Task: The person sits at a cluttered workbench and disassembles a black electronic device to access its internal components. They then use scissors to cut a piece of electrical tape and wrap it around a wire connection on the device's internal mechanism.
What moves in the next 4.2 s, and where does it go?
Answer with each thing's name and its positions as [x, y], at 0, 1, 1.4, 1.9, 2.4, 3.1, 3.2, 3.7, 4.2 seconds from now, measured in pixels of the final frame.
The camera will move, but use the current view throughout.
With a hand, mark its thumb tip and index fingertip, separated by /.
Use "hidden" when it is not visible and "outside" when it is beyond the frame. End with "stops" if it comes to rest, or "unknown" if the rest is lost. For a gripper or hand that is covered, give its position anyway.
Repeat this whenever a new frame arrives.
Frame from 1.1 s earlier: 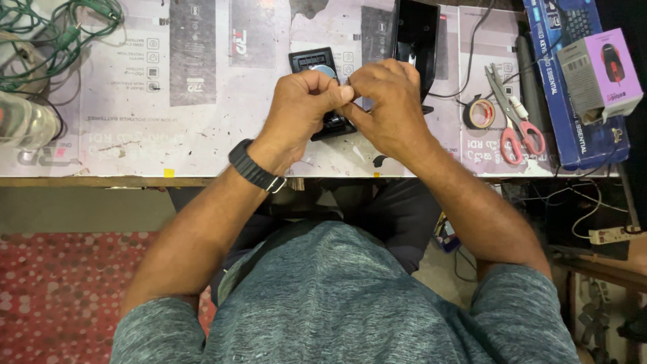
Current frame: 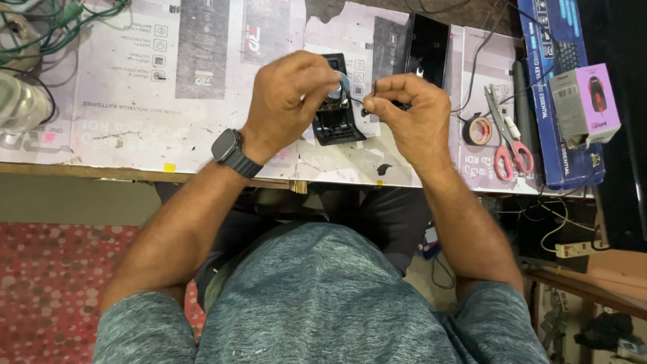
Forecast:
thin black device wires: [354, 99] [349, 98] [355, 87] [352, 83] [354, 86] [354, 86] [356, 83] [356, 85] [352, 79]
left hand: [335, 83]/[338, 79] [342, 66]/[331, 73] [351, 72]/[337, 81] [346, 69]/[340, 78] [352, 73]/[347, 87] [339, 63]/[340, 72] [344, 70]/[342, 67] [351, 86]/[349, 89] [344, 82]/[348, 88]
right hand: [369, 100]/[376, 86] [356, 113]/[364, 111] [362, 93]/[370, 83] [363, 95]/[368, 88] [355, 88]/[361, 80] [362, 92]/[369, 87] [361, 92]/[367, 87] [356, 91]/[363, 82] [355, 85]/[360, 75]

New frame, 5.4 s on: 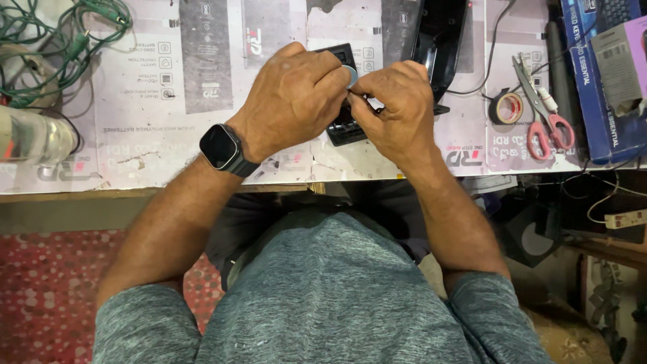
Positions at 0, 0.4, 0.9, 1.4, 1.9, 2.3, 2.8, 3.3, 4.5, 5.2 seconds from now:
left hand: [342, 88]/[346, 77] [340, 89]/[340, 85] [332, 90]/[329, 96] [330, 98]/[338, 81] [337, 86]/[333, 88] [330, 99]/[336, 84] [340, 92]/[337, 89] [333, 97]/[336, 85] [339, 97]/[336, 88] [337, 88]/[341, 80]

